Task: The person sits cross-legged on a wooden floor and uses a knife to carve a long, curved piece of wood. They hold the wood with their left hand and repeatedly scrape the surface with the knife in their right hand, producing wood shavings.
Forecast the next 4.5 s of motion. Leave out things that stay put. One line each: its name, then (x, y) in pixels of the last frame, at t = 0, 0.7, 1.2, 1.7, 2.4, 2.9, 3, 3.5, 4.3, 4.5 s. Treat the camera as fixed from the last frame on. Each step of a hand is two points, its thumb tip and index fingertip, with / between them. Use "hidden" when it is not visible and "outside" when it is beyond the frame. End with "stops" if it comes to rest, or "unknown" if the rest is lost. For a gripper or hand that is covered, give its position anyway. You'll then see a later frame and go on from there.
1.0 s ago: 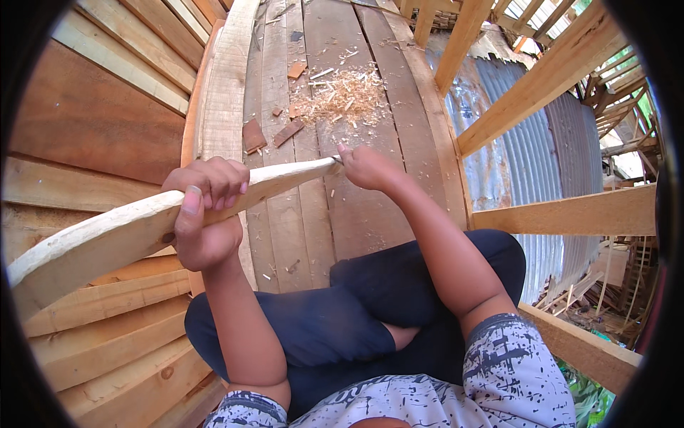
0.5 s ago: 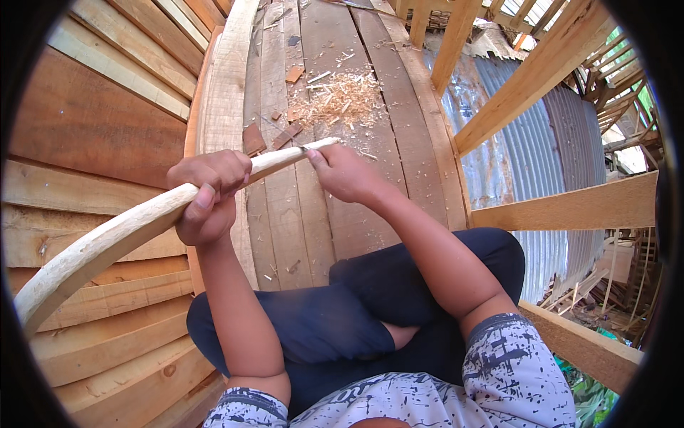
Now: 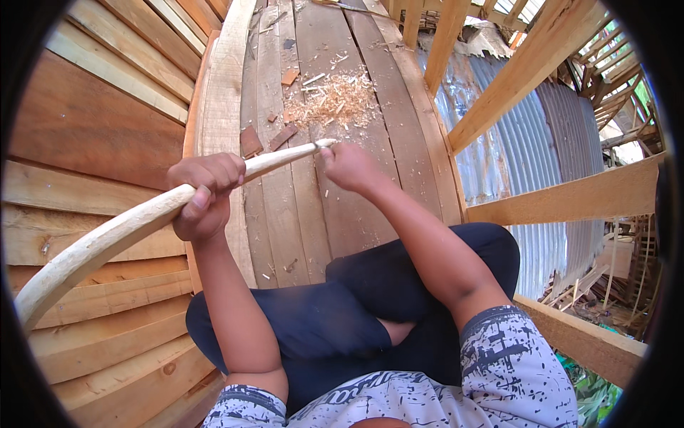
carving knife: (318, 147) (293, 153) (325, 142) (304, 149) (312, 147) (323, 143) (299, 151) (303, 150) (327, 142) (324, 139)
left hand: (203, 198)/(203, 202) (208, 200)/(206, 204) (210, 198)/(209, 202) (209, 199)/(207, 202) (211, 200)/(209, 203) (206, 199)/(206, 202) (206, 201)/(205, 204) (210, 201)/(208, 205) (215, 202)/(212, 206) (219, 204)/(216, 207)
right hand: (314, 150)/(324, 163) (305, 153)/(317, 167) (325, 150)/(332, 162) (319, 150)/(327, 164) (318, 151)/(330, 164) (324, 150)/(336, 164) (320, 151)/(331, 163) (322, 154)/(330, 165) (336, 155)/(347, 158) (332, 151)/(344, 157)

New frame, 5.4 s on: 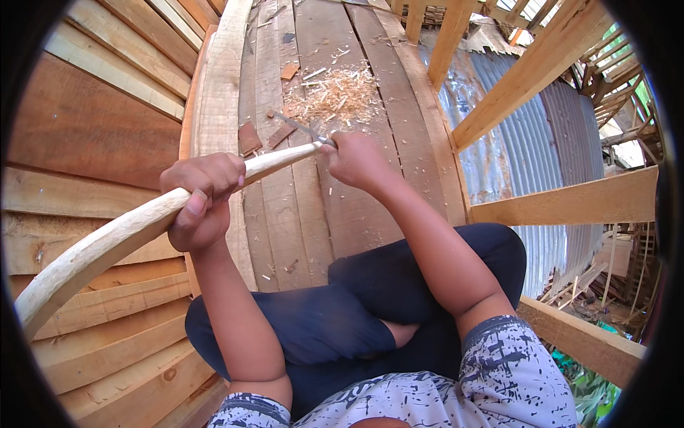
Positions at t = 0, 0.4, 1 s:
carving knife: (312, 134) (336, 143) (341, 129)
right hand: (332, 150)/(341, 154) (340, 155)/(348, 160) (354, 140)/(361, 147)

